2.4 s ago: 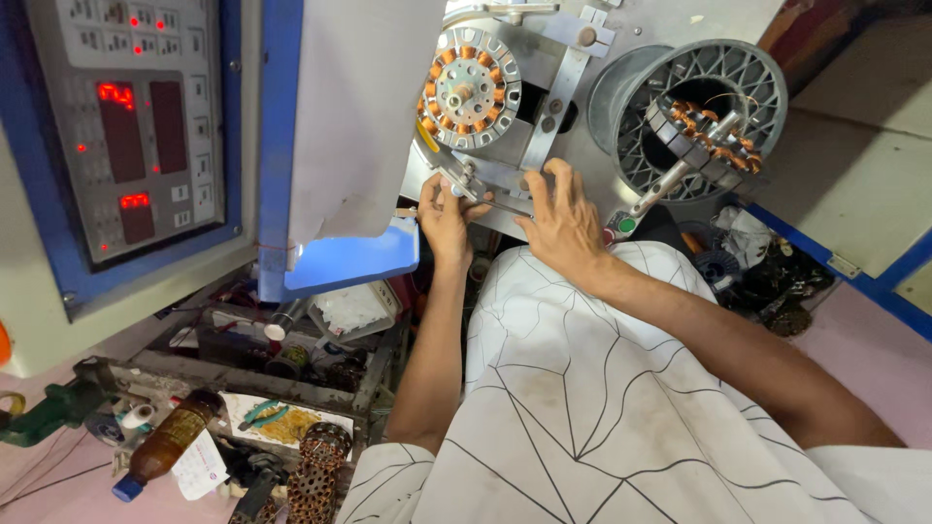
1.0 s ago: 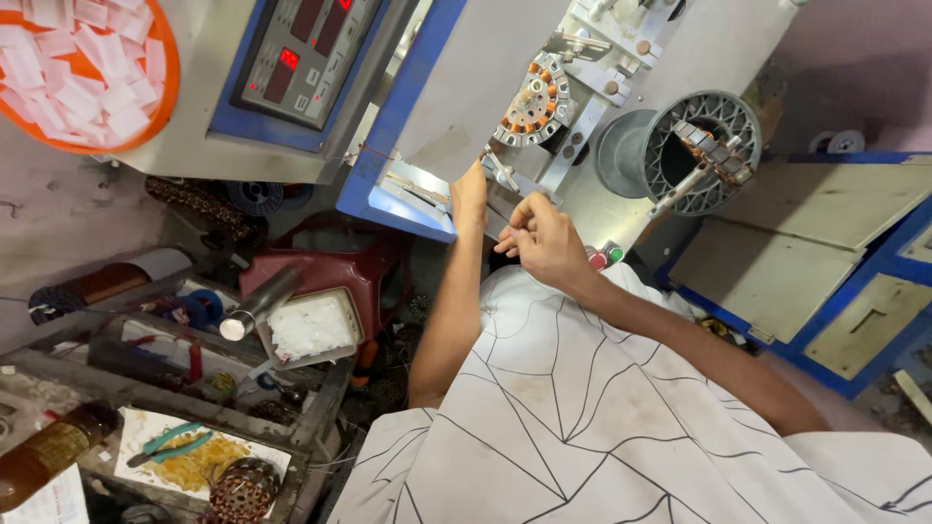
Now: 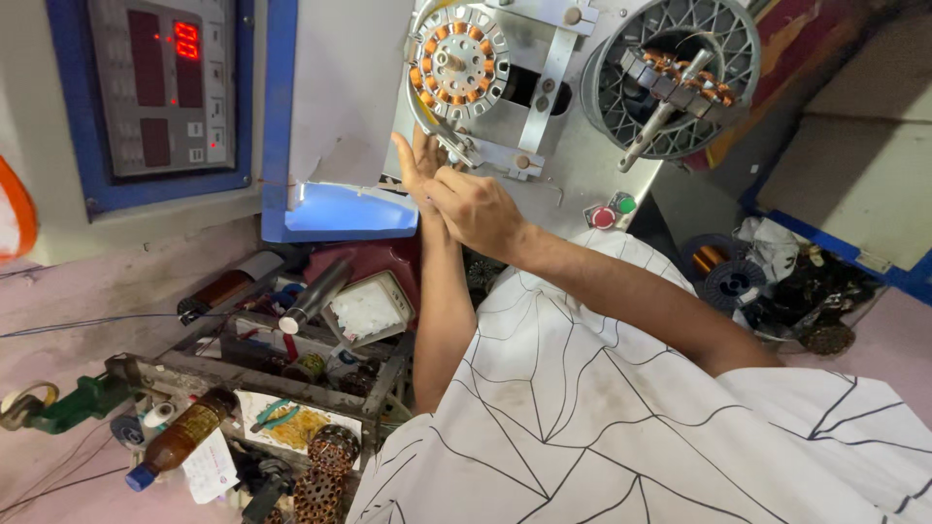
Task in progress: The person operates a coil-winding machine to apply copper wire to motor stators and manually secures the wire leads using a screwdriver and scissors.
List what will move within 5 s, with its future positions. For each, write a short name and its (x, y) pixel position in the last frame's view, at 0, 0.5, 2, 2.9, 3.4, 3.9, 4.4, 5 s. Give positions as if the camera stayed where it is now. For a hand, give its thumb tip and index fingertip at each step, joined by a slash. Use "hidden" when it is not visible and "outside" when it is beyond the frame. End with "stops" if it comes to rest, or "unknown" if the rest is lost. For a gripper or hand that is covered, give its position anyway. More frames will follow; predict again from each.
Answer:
large steel hex key: hidden hidden hidden (498, 191) (510, 186) (509, 176) (488, 179) (475, 183)
left hand: (390, 139)/(430, 104) (403, 140)/(434, 107) (426, 143)/(441, 132) (423, 149)/(431, 128) (422, 149)/(428, 127) (450, 159)/(450, 154) (455, 150)/(465, 150) (470, 146)/(476, 150)
right hand: (433, 199)/(436, 196) (435, 201)/(427, 192) (444, 191)/(459, 193) (515, 200)/(524, 196) (527, 190)/(549, 159) (521, 184)/(546, 168) (501, 190)/(512, 192) (458, 201)/(469, 203)

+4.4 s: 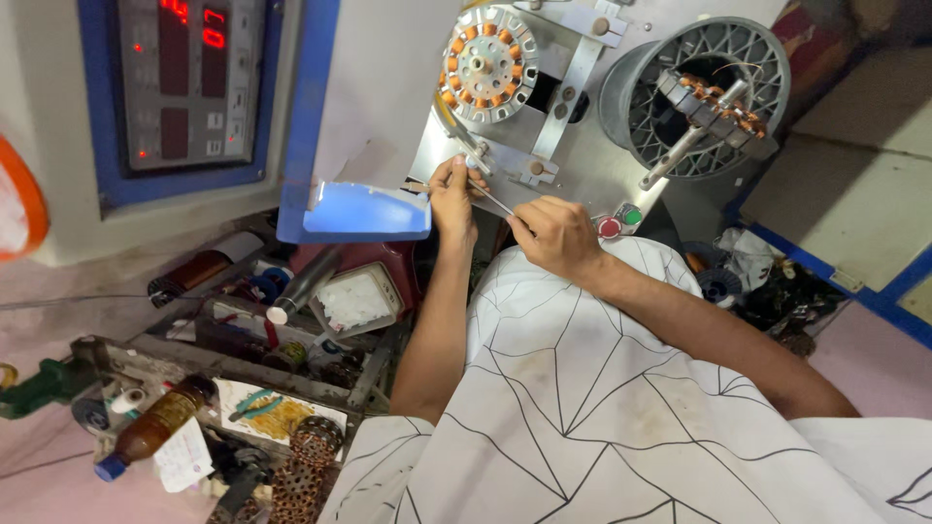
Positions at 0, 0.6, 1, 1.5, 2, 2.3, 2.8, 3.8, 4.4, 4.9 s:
large steel hex key: (494, 199) (479, 201) (511, 205) (508, 210) (505, 216) (511, 213) (520, 207) hidden (475, 255) (771, 191)
left hand: (458, 161)/(468, 160) (471, 154)/(477, 158) (474, 163)/(489, 168) (490, 160)/(496, 165) (481, 159)/(494, 165) (477, 161)/(493, 166) (459, 180)/(488, 178) (460, 187)/(473, 194) (446, 228)/(468, 234) (603, 229)/(585, 228)
right hand: (512, 220)/(523, 224) (468, 229)/(479, 232) (503, 230)/(519, 238) (494, 231)/(508, 239) (508, 224)/(523, 233) (507, 224)/(522, 228) (512, 227)/(523, 183) (496, 237)/(503, 231) (491, 278)/(490, 266) (834, 193)/(829, 178)

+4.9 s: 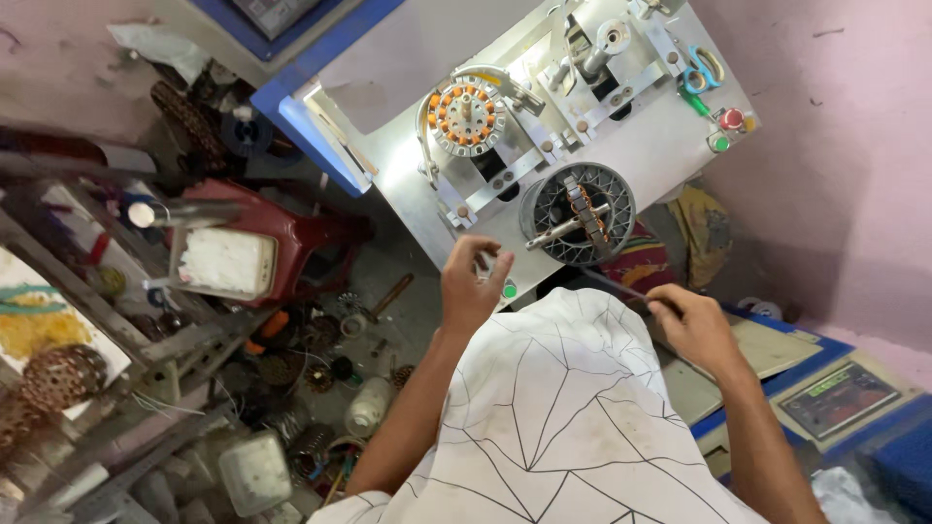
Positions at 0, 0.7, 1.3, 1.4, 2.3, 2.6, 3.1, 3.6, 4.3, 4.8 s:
large steel hex key: (617, 287) (661, 182) (659, 192) (661, 190) (668, 194) stops
green-handled screwdriver: (689, 96) (689, 96) (689, 96) (689, 96) (689, 96) (689, 96) (689, 96) (689, 96) (729, 124) (694, 142)
copper-wound stator with shaft: (466, 115) (466, 115) (466, 115) (466, 115) (466, 115) (466, 115) (466, 115) (466, 115) (495, 129) (498, 137)
left hand: (507, 255)/(494, 250) (540, 274)/(528, 251) (512, 303)/(496, 295) (514, 306)/(500, 294) (521, 316)/(501, 303) (523, 317)/(501, 305) (521, 314)/(502, 304) (514, 296)/(493, 292) (498, 154)/(455, 127) (502, 148)/(475, 137)
right hand: (651, 302)/(651, 293) (670, 213)/(682, 206) (666, 224)/(683, 210) (667, 225)/(684, 210) (672, 228)/(690, 213) (673, 230)/(692, 216) (674, 230)/(693, 216) (678, 226)/(696, 209) (727, 149)/(742, 131) (717, 166)/(715, 151)

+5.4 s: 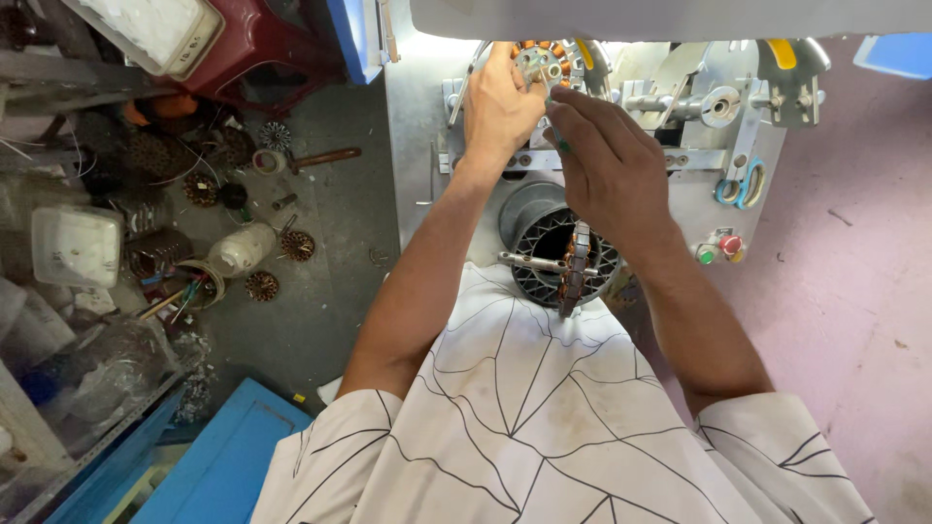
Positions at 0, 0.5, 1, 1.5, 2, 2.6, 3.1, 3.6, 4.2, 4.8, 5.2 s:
green-handled screwdriver: (559, 137) (628, 106) (712, 178) (720, 225) (685, 273) (674, 272) (678, 275) (694, 261) (694, 252) (691, 257) (695, 271)
copper-wound stator with shaft: (536, 71) (546, 86) (542, 94) (542, 100) (543, 83) (543, 83) (543, 83) (543, 83) (543, 83) (546, 79) (549, 77)
left hand: (538, 79)/(521, 52) (540, 89)/(526, 58) (539, 89)/(516, 101) (529, 114)/(511, 91) (457, 261)/(444, 243) (457, 267)/(438, 245) (457, 265)/(438, 246) (530, 162)/(511, 100) (564, 153)/(527, 99) (575, 125)/(512, 92) (571, 128)/(508, 88)
right hand: (563, 134)/(558, 107) (625, 123)/(647, 102) (709, 193)/(731, 180) (713, 232)/(736, 226) (688, 270)/(709, 245) (669, 267)/(683, 241) (662, 273)/(690, 245) (691, 262)/(715, 256) (694, 253)/(722, 242) (692, 257)/(717, 242) (696, 269)/(722, 256)

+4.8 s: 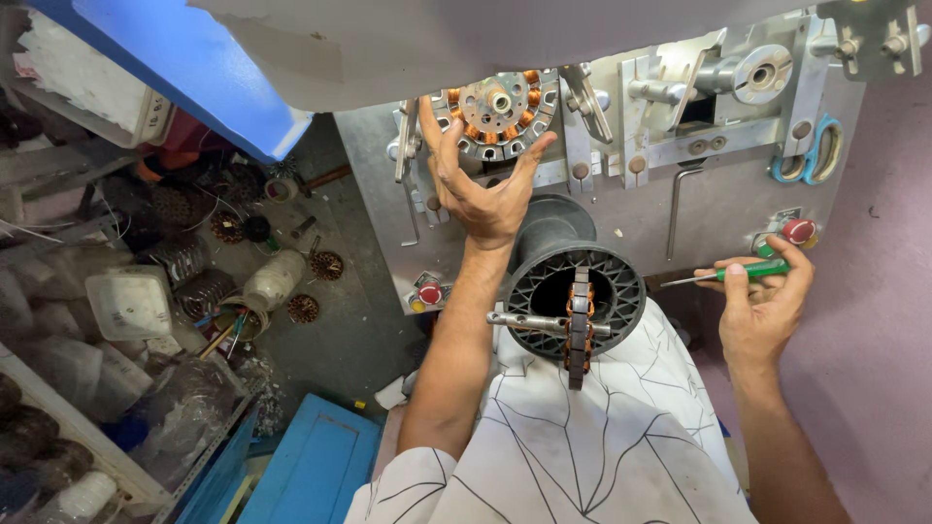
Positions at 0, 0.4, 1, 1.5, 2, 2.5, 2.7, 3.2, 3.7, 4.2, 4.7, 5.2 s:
green-handled screwdriver: (731, 274) (737, 287) (715, 293) (709, 303) (703, 316) (696, 315) (706, 317) (741, 316) (742, 356) (728, 376) (698, 390) (713, 384)
copper-wound stator with shaft: (580, 326) (580, 326) (580, 326) (580, 326) (580, 326) (580, 326) (580, 326) (580, 326) (580, 326) (580, 326) (587, 332) (582, 304)
copper-wound stator with shaft: (498, 105) (499, 102) (501, 105) (507, 109) (521, 130) stops
left hand: (554, 142)/(460, 124) (550, 145)/(458, 117) (554, 145)/(466, 110) (559, 143)/(468, 90) (486, 228)/(444, 189) (432, 309)/(417, 293) (428, 306)/(415, 296) (438, 303)/(423, 289) (552, 341)/(551, 322) (450, 308)/(448, 301) (562, 352)/(581, 319) (542, 319)/(550, 308)
right hand: (734, 265)/(767, 244) (741, 278)/(776, 259) (719, 285)/(753, 266) (711, 296)/(747, 276) (702, 309)/(737, 294) (701, 310)/(734, 294) (705, 311)/(743, 295) (718, 315)/(787, 304) (705, 351)/(814, 343) (687, 364)/(810, 367) (653, 369)/(784, 398) (678, 362)/(789, 386)

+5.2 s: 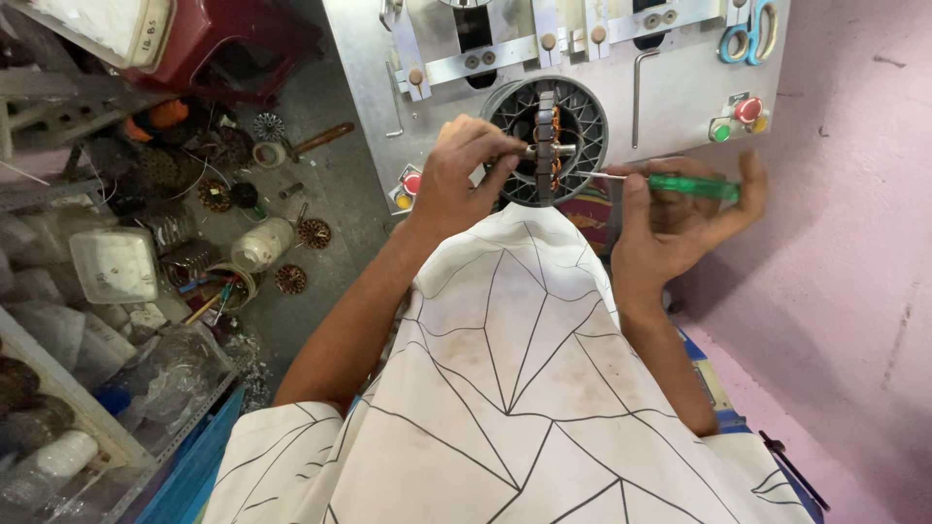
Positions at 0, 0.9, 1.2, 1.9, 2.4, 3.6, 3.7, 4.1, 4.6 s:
green-handled screwdriver: (670, 183) hidden hidden (673, 259) hidden (635, 324) (634, 324) (633, 311) (632, 310)
blue-handled scissors: (750, 29) (745, 20) (736, 20) (747, 165) (681, 245) (609, 279) (607, 281) (598, 267) (597, 268)
copper-wound stator with shaft: (548, 148) (536, 136) (538, 132) (555, 145) (560, 153) (541, 152) (545, 155) (548, 164) (547, 168)
left hand: (510, 159)/(516, 140) (510, 153)/(512, 122) (500, 148)/(496, 110) (526, 158)/(533, 137) (532, 158)/(528, 165) (561, 143)/(562, 134) (568, 147)/(572, 139) (578, 146)/(578, 141) (576, 148)/(574, 142)
right hand: (637, 173)/(736, 160) (743, 29)/(771, 17) (726, 37)/(764, 15) (710, 226)/(693, 199) (648, 315)/(634, 276) (592, 336)/(591, 322) (593, 334)/(589, 322) (596, 315)/(587, 306) (593, 314)/(587, 303)

